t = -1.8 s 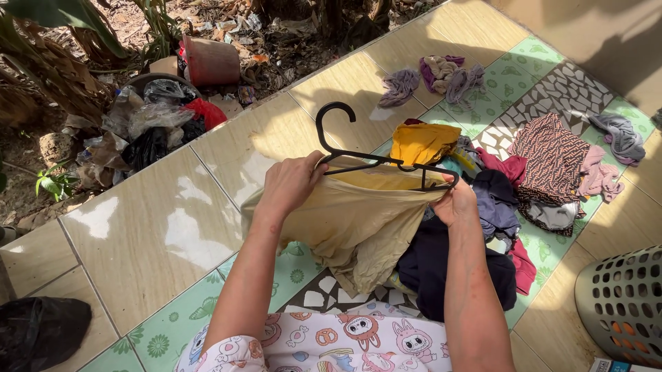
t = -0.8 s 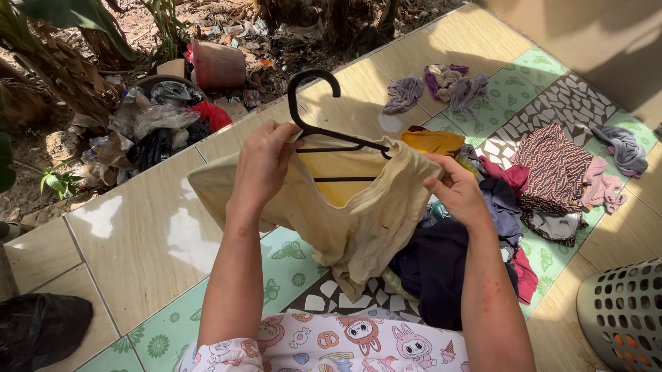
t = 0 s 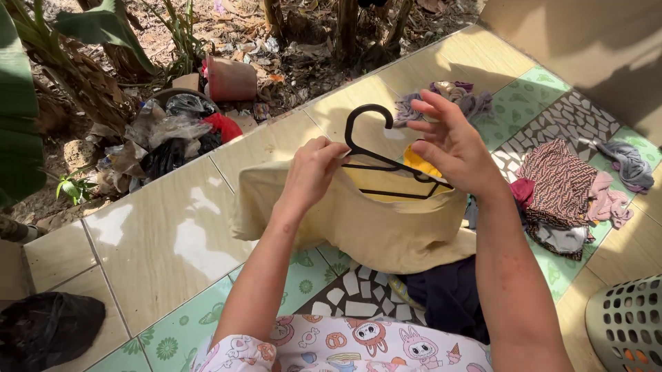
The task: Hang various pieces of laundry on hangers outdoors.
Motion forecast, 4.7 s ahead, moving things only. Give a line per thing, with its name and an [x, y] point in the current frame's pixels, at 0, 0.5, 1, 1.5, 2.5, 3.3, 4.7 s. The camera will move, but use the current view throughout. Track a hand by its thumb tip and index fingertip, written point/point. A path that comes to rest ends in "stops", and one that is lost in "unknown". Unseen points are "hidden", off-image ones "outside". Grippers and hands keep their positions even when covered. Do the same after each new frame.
pale yellow T-shirt: [367, 229] [371, 220] [375, 216] [376, 221] [376, 225] [354, 204] [285, 154]
black plastic hanger: [385, 170] [390, 168] [407, 163] [397, 170] [398, 167] [358, 139] [254, 26]
left hand: [339, 157]/[343, 148] [312, 153]/[312, 137] [308, 167]/[309, 161] [330, 169]/[328, 166] [337, 171]/[338, 160] [305, 143]/[301, 133] [160, 24]/[153, 19]
right hand: [417, 146]/[427, 98] [417, 128]/[413, 126] [445, 108]/[441, 114] [409, 132]/[421, 126] [416, 126]/[426, 127] [453, 150]/[451, 146] [444, 154]/[444, 145]

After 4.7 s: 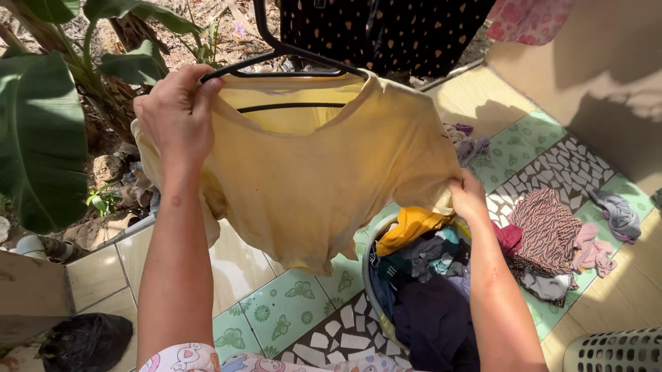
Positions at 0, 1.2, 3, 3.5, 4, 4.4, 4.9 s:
pale yellow T-shirt: [305, 176] [237, 189] [130, 168] [59, 184] outside outside hidden
black plastic hanger: [288, 74] outside outside outside hidden hidden hidden
left hand: [213, 73]/[209, 69] outside unknown
right hand: [451, 179]/[452, 171] outside [260, 25]/outside [235, 5]/outside outside unknown

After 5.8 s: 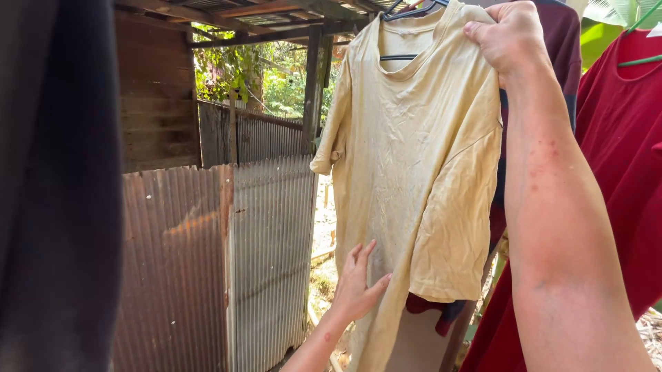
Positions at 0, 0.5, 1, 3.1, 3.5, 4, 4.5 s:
pale yellow T-shirt: [409, 165] [394, 129] [390, 147] hidden [407, 155] [407, 155] hidden
black plastic hanger: [409, 26] outside [409, 23] hidden hidden hidden hidden
black shorts: [57, 186] hidden hidden [99, 128] [295, 326] outside outside
black plastic hanger: hidden hidden hidden hidden [287, 218] outside hidden
left hand: [389, 279]/[368, 240] [381, 220]/[379, 203] [364, 227]/[363, 210] [139, 298]/[124, 327] [234, 253]/[202, 208] outside outside
right hand: [464, 23]/[462, 24] [481, 12]/[493, 1] [491, 8]/outside [267, 14]/[273, 23] [395, 217]/[393, 212] outside unknown

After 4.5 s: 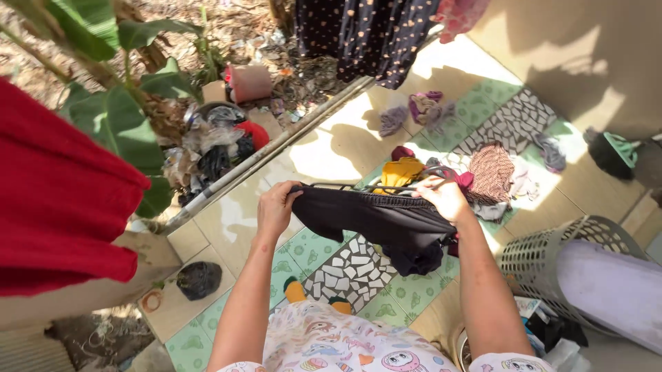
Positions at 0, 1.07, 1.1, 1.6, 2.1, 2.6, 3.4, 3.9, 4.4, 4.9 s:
black shorts: [378, 222] [407, 206] [409, 207] [460, 199] [471, 212] [556, 214] [559, 221] [569, 232] stops
black plastic hanger: [398, 186] [414, 137] [412, 138] [387, 147] [447, 191] [502, 195] [494, 196] [476, 189] [489, 198] [482, 183]
navy blue pants: hidden [466, 197] [466, 197] [466, 197] [466, 197] [466, 197] [466, 197] [466, 197] [456, 205] [451, 189]
left hand: [300, 191]/[298, 184] [416, 165]/[418, 170] [416, 165]/[418, 171] [396, 174]/[400, 178] [437, 201]/[438, 206] [486, 209]/[487, 216] [481, 212]/[481, 219] [463, 209]/[463, 205] [428, 205]/[431, 201] [416, 179]/[427, 176]
right hand: [418, 192]/[415, 195] [400, 205]/[408, 197] [406, 200]/[406, 198] [484, 196]/[488, 183] [487, 215]/[483, 201] [588, 227]/[603, 220] [535, 216]/[546, 210] [492, 209]/[489, 203] [484, 210]/[486, 207] [473, 200]/[483, 203]

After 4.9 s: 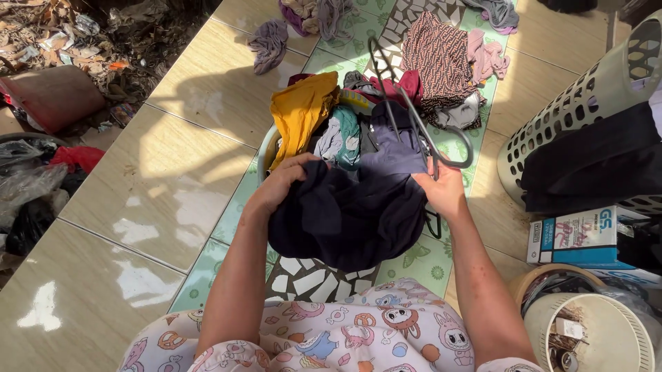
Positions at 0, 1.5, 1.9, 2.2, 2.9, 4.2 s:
black plastic hanger: [416, 139] [466, 120] [338, 151] [387, 118] [484, 113] [362, 143]
navy blue pants: [346, 215] [341, 222] [334, 241] [329, 237] [337, 194] [287, 224]
left hand: [305, 178]/[324, 164] [330, 158]/[340, 127] [351, 182]/[363, 156] [366, 195]/[357, 140] [284, 78]/[271, 75] [255, 112]/[257, 91]
right hand: [414, 174]/[432, 173] [449, 152]/[446, 136] [366, 194]/[356, 162] [380, 164]/[379, 151] [457, 127]/[476, 108] [387, 150]/[382, 147]

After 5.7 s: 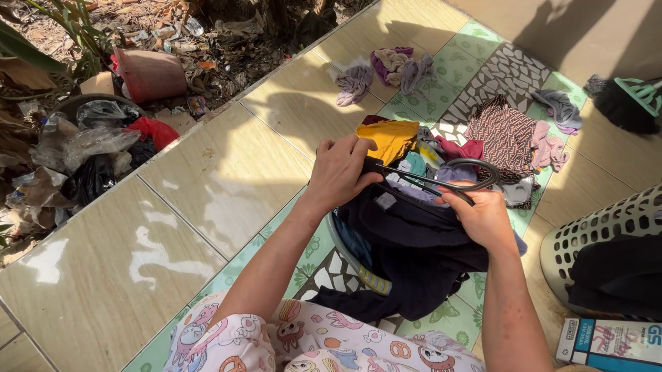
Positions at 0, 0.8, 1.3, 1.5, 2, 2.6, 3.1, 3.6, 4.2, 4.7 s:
black plastic hanger: [419, 181] [410, 171] [418, 169] [419, 172] [427, 160] outside outside hidden outside outside
navy blue pants: [414, 243] [404, 235] [406, 234] [404, 234] [403, 231] [554, 141] outside outside [261, 131] [224, 148]
left hand: [383, 175]/[375, 156] [372, 162]/[355, 165] [377, 159]/[358, 163] [382, 164]/[361, 166] [388, 150]/[367, 153] outside [136, 50]/[115, 33] [78, 199]/[117, 196] [230, 236]/[215, 242] outside
right hand: [446, 194]/[442, 185] [487, 183]/[487, 178] [480, 187]/[478, 177] [480, 190]/[478, 181] [487, 181]/[488, 173] outside outside unknown

